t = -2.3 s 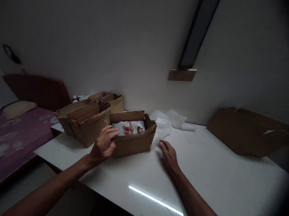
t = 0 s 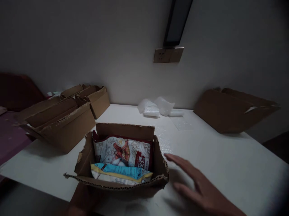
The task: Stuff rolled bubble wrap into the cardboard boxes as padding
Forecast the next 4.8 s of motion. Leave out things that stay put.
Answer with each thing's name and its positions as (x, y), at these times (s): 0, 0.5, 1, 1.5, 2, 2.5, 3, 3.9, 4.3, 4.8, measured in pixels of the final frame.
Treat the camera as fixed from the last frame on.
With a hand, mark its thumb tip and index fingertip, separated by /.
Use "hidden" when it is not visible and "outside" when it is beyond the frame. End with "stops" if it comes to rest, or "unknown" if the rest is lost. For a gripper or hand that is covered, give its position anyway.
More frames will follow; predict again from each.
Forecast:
cardboard box with white and blue snack bags: (121, 163) (125, 131) (125, 129) (125, 129) (125, 129) (125, 129) (125, 129) (132, 129) (129, 129) (134, 129)
bubble wrap strip: (166, 141) (166, 141) (162, 151) (160, 193) (158, 192) (153, 198) (152, 197) (130, 111) (124, 125) (135, 137)
left hand: (106, 183)/(103, 170) (115, 148)/(109, 140) (110, 154)/(105, 140) (149, 203)/(153, 179) outside/(157, 198) (148, 204)/(150, 186) (141, 195)/(146, 171) (106, 137)/(108, 126) (106, 136)/(102, 124) (110, 131)/(101, 119)
right hand: (177, 182)/(170, 157) (152, 148)/(150, 135) (174, 165)/(166, 164) (180, 214)/(171, 203) outside/(161, 209) outside/(158, 209) (160, 202)/(159, 191) (138, 112)/(140, 112) (127, 126)/(126, 129) (156, 133)/(157, 127)

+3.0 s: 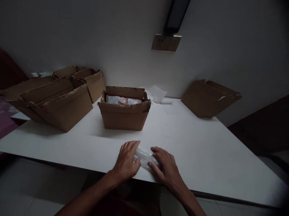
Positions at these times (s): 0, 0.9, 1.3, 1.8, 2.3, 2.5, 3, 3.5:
cardboard box with white and blue snack bags: (125, 110) (129, 109) (126, 108) (130, 110) (157, 127) (149, 134) (149, 133) (265, 145)
bubble wrap strip: (145, 158) (133, 89) (123, 106) (133, 116) (145, 128) (145, 128) (145, 128) hidden
left hand: (137, 158)/(141, 142) (109, 113)/(112, 102) (109, 112)/(107, 100) (111, 110)/(102, 99) (132, 127)/(128, 113) (127, 132)/(124, 119) (129, 130)/(127, 123) (145, 148)/(148, 141)
right hand: (151, 161)/(151, 155) (139, 90)/(140, 92) (126, 107)/(125, 109) (152, 111)/(153, 108) (169, 142)/(169, 137) (169, 159)/(174, 145) (164, 153)/(184, 129) (264, 153)/outside

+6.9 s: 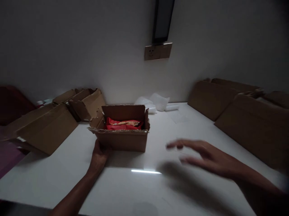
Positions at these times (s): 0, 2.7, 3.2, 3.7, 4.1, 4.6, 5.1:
bubble wrap strip: hidden (151, 102) (156, 89) (194, 148) (163, 198) (160, 191) (158, 191)
right hand: (183, 148)/(181, 135) (151, 102)/(149, 100) (165, 77)/(161, 80) (205, 134)/(191, 130) (179, 155)/(174, 155) (202, 210)/(192, 196) outside/(160, 215)

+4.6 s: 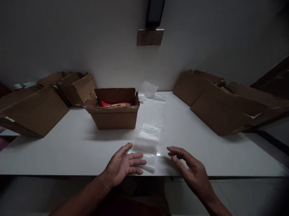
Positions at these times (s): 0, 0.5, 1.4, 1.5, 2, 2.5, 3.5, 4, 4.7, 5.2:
cardboard box with red snack bags: (114, 110) (114, 110) (114, 110) (114, 110) (119, 109) (118, 109) (115, 108) (113, 107) (136, 107) (108, 126)
bubble wrap strip: (146, 149) (145, 150) (143, 156) (142, 154) (145, 132) (105, 106) (113, 107) stops
left hand: (131, 143)/(136, 146) (131, 171)/(142, 161) (135, 153)/(140, 146) (136, 150)/(138, 144) (99, 115)/(103, 104) (98, 119)/(105, 114) (99, 113)/(106, 108) (91, 113)/(83, 101) (113, 114)/(110, 106) (90, 126)/(91, 122)
right hand: (173, 157)/(168, 151) (150, 165)/(145, 165) (148, 150)/(146, 146) (146, 150)/(147, 142) (155, 131)/(152, 121) (118, 107)/(116, 107) (117, 109)/(119, 110) (135, 88)/(133, 90) (149, 119)/(149, 117) (135, 143)/(137, 124)

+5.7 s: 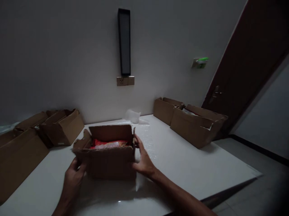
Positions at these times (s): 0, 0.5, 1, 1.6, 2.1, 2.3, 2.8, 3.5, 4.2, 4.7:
cardboard box with red snack bags: (108, 154) (181, 137) (159, 115) (160, 115) (158, 114) stops
cardboard box with small red packets: (64, 127) (64, 127) (64, 127) (64, 127) (64, 127) (64, 127) (66, 125) (78, 154) (69, 171) (89, 146)
bubble wrap strip: (145, 137) (146, 136) (138, 148) (138, 149) (132, 143) (119, 144) (112, 148) (128, 143) (116, 148) (116, 148)
left hand: (89, 155)/(87, 153) (154, 160)/(152, 154) (137, 174)/(141, 172) (140, 178)/(138, 173) (134, 169)/(132, 167) (115, 163)/(115, 163) (64, 126)/(62, 116) (55, 174)/(63, 172) (57, 195)/(45, 188) (80, 164)/(72, 159)
right hand: (127, 164)/(135, 134) (184, 143)/(205, 135) (158, 122)/(170, 117) (145, 119)/(148, 113) (136, 135)/(137, 130) (127, 138)/(128, 132) (125, 136)/(124, 130) (139, 129)/(140, 125) (106, 177)/(100, 158) (124, 138)/(122, 134)

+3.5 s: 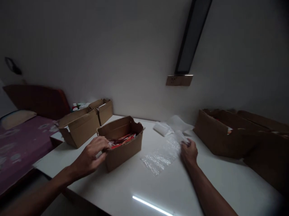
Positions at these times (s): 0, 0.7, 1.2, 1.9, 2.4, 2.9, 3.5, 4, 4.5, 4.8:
cardboard box with small red packets: (121, 143) (110, 152) (127, 139) (128, 138) stops
bubble wrap strip: (165, 154) (159, 155) (159, 155) (159, 155) (170, 186) (172, 188) (168, 192) (167, 203) (163, 205) (168, 198)
left hand: (107, 151)/(111, 152) (102, 165)/(96, 155) (118, 151)/(114, 143) (118, 150)/(114, 142) (134, 208)/(138, 180) (154, 194)/(153, 171) (155, 194)/(157, 178) (153, 204)/(159, 185) (155, 198)/(149, 175) (144, 171)/(144, 154)
right hand: (183, 142)/(186, 138) (138, 176)/(137, 155) (162, 146)/(161, 141) (163, 156)/(162, 151) (172, 207)/(173, 215) outside/(173, 207) outside/(171, 199) outside/(169, 204) (170, 211)/(167, 197) (174, 197)/(168, 195)

